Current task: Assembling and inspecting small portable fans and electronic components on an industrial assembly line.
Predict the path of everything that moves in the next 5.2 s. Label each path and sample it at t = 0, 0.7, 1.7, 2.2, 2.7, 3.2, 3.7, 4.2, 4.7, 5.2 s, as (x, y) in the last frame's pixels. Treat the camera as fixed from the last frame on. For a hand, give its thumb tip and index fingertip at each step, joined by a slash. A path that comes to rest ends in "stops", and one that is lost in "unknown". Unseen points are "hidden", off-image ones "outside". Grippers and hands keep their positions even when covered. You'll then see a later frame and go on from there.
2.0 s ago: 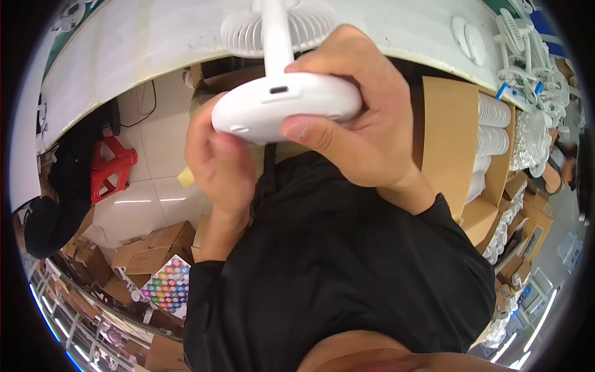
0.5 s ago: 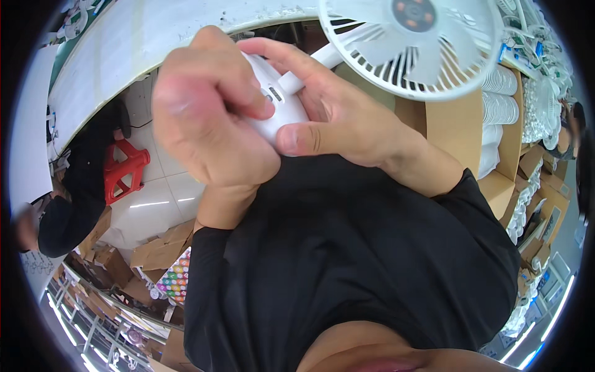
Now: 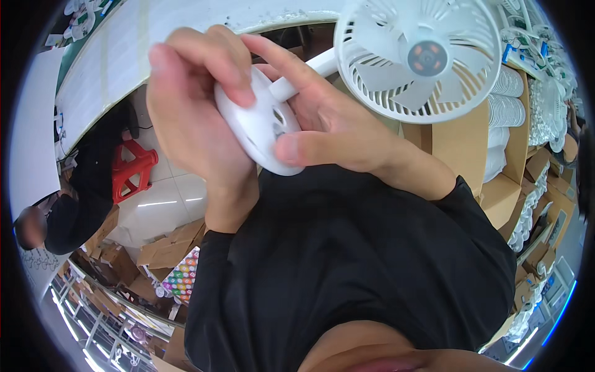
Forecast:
white portable fan: (325, 67) (344, 65) hidden hidden hidden hidden hidden hidden hidden hidden
stack of white round covers: hidden hidden hidden hidden (454, 72) (454, 72) (444, 97) (450, 95) (452, 101) (458, 111)
left hand: (145, 65)/(228, 85) (167, 107)/(259, 107) (245, 2)/(245, 8) outside/(212, 5) (147, 8)/(147, 16) (105, 37)/(106, 43) (112, 44)/(113, 49) (125, 45)/(126, 49) (163, 40)/(163, 44) (178, 37)/(178, 40)
right hand: (281, 166)/(247, 48) (284, 185)/(253, 52) outside (446, 2)/(444, 0) (468, 93)/(476, 98) (446, 56)/(461, 75) (441, 93)/(453, 109) (445, 96)/(464, 101) (447, 109)/(461, 97) (455, 123)/(469, 115)

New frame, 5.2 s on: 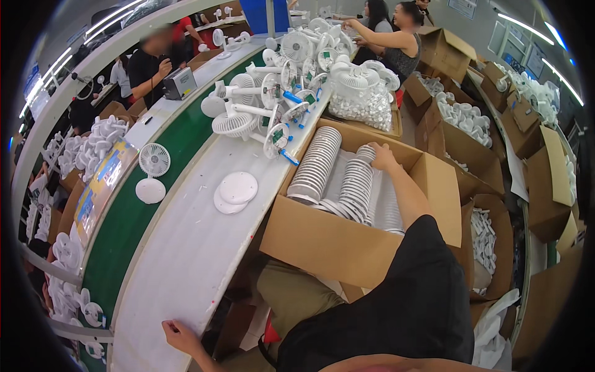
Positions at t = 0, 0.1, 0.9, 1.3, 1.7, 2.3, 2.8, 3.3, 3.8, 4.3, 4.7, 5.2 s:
stack of white round covers: (367, 153) (374, 154) (403, 107) (287, 110) (245, 161) (259, 148) stops
stack of white round covers: hidden hidden hidden hidden hidden (338, 167) (345, 169) (383, 153) (395, 89) (241, 133) (245, 162) (214, 190)
left hand: (174, 324)/(177, 326) (173, 324)/(175, 326) (205, 302)/(206, 305) (223, 274)/(225, 277) (192, 300)/(194, 304) (127, 331)/(132, 335) (137, 339)/(141, 343) (193, 308)/(196, 313) (221, 272)/(224, 278) (227, 254)/(229, 258) (222, 266)/(224, 270) (188, 202)/(178, 193)
right hand: (376, 162)/(372, 145) (381, 163)/(383, 144) (409, 114)/(408, 91) (293, 122)/(273, 112) (260, 195)/(238, 189) (343, 162)/(351, 147) (346, 173)/(354, 155) (383, 158)/(382, 138) (397, 97)/(403, 74) (256, 133)/(230, 138) (268, 183)/(245, 185) (238, 226)/(229, 218)

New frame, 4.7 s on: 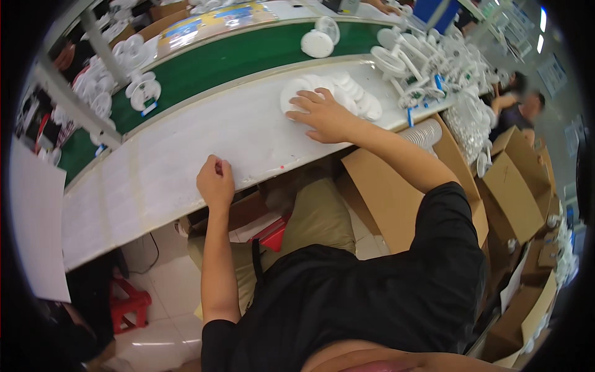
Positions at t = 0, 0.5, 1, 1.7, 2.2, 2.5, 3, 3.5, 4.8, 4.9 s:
white portable fan: (143, 91) (143, 91) (143, 91) (143, 91) (143, 91) (223, 41) (227, 78) (239, 152) (234, 175) (238, 175)
stack of white round covers: (305, 97) (262, 101) (279, 97) (324, 81) stops
blue cylindrical battery: (149, 109) (149, 109) (149, 109) (149, 109) (149, 109) (230, 51) (252, 95) (272, 169) (273, 197) (274, 193)
left hand: (224, 166)/(223, 171) (234, 95)/(230, 83) (269, 96)/(256, 83) (417, 102)/(414, 89) (223, 21)/(219, 20) (172, 71)/(172, 71) (169, 100)/(174, 99) (211, 167)/(213, 161) (228, 191)/(215, 181) (231, 190)/(216, 181)
right hand: (313, 127)/(293, 115) (262, 143)/(259, 132) (281, 133)/(280, 129) (411, 94)/(401, 89) (292, 33)/(289, 33) (249, 83)/(245, 85) (253, 104)/(250, 107) (286, 133)/(277, 126) (236, 175)/(233, 176) (233, 175)/(231, 176)

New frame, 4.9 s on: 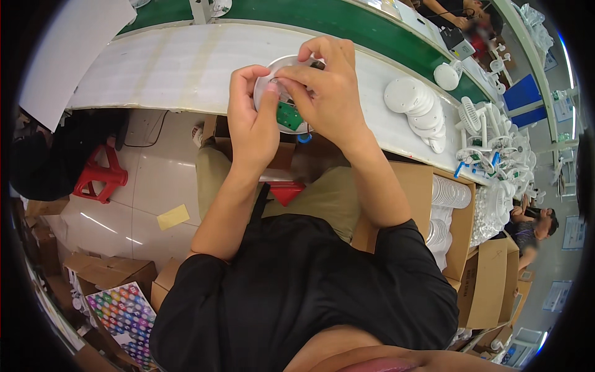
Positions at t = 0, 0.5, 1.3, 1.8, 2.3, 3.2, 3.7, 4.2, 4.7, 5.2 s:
white portable fan: (286, 95) (281, 92) (270, 61) (256, 74) (329, 106) (352, 107) (364, 111) (348, 99) (301, 89) (284, 84)
blue cylindrical battery: (304, 136) (299, 141) (274, 105) (264, 123) (337, 149) (380, 141) (394, 116) (345, 98) (293, 90) (273, 85)
open cardboard box of white covers: (432, 219) (432, 219) (397, 215) (413, 235) (449, 238) stops
left hand: (274, 91)/(268, 72) (266, 98)/(263, 75) (254, 50)/(258, 42) (233, 61)/(241, 50) (303, 106)/(304, 93) (324, 112)/(322, 98) (335, 117)/(331, 101) (323, 109)/(320, 92) (282, 104)/(277, 87) (265, 99)/(260, 80)
right hand: (288, 79)/(285, 78) (284, 81)/(279, 71) (383, 196)/(402, 191) (395, 222)/(412, 215) (376, 164)/(384, 145) (363, 144)/(365, 122) (390, 130)/(400, 108) (364, 108)/(365, 91) (352, 110)/(357, 83) (405, 98)/(418, 85)

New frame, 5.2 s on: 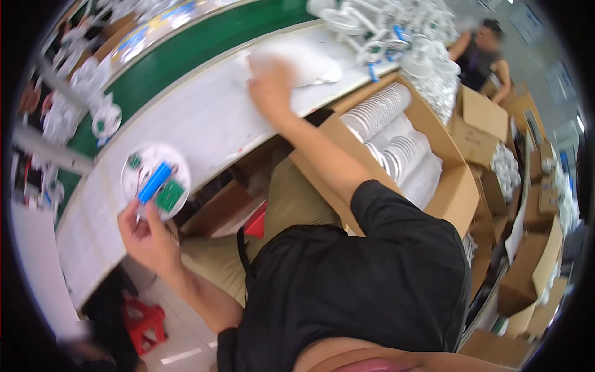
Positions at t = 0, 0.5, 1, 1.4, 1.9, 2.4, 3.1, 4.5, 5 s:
white portable fan: (155, 180) (144, 184) (141, 185) (180, 167) (184, 168) (183, 184) (194, 187) (138, 155) (139, 145)
white round base cover: (263, 63) (237, 89) (238, 102) (236, 132) (193, 165) (176, 197) (198, 201) (144, 181) (145, 168)
blue cylindrical battery: (154, 183) (142, 187) (138, 189) (183, 166) hidden hidden hidden hidden hidden
open cardboard box of white covers: (395, 153) (395, 153) (395, 153) (395, 153) (395, 153) (395, 153) (395, 153) (379, 143) (391, 150)
left hand: (149, 207)/(138, 200) (129, 213)/(126, 203) (123, 213)/(121, 204) (168, 196)/(156, 184) (185, 195)/(166, 180) (190, 223)/(163, 207) (213, 228)/(193, 216) (121, 186)/(126, 178) (116, 170)/(118, 157)
right hand: (255, 79)/(254, 60) (243, 94)/(241, 70) (241, 120)/(245, 91) (265, 135)/(257, 96) (223, 141)/(213, 115) (214, 173)/(202, 137) (214, 204)/(193, 181) (391, 145)/(395, 151) (393, 134)/(401, 144)

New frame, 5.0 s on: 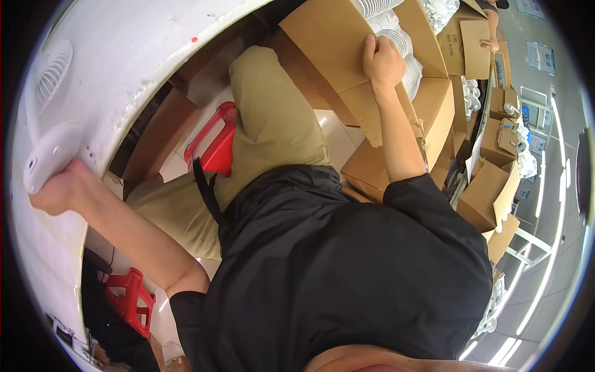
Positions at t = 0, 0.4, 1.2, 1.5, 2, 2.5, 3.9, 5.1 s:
white portable fan: (45, 126) (50, 100) (62, 126) (62, 109) (66, 90) (85, 91) (204, 207) (244, 184)
white round base cover: (56, 160) (59, 131) (77, 156) (73, 135) (76, 117) (98, 119) (195, 277) (216, 263)
open cardboard box of white covers: (377, 60) (379, 68) (396, 62) (410, 88) stops
left hand: (33, 182)/(29, 162) (37, 158)/(37, 137) (55, 178)/(56, 161) (50, 157)/(53, 139) (54, 136)/(58, 119) (68, 139)/(74, 125) (136, 304)/(146, 271) (124, 285)/(167, 248)
right hand: (373, 40)/(379, 51) (359, 38)/(370, 49) (322, 64)/(329, 42) (294, 65)/(299, 48) (290, 38)/(286, 33) (292, 44)/(284, 32) (244, 266)/(146, 224) (258, 268)/(155, 200)

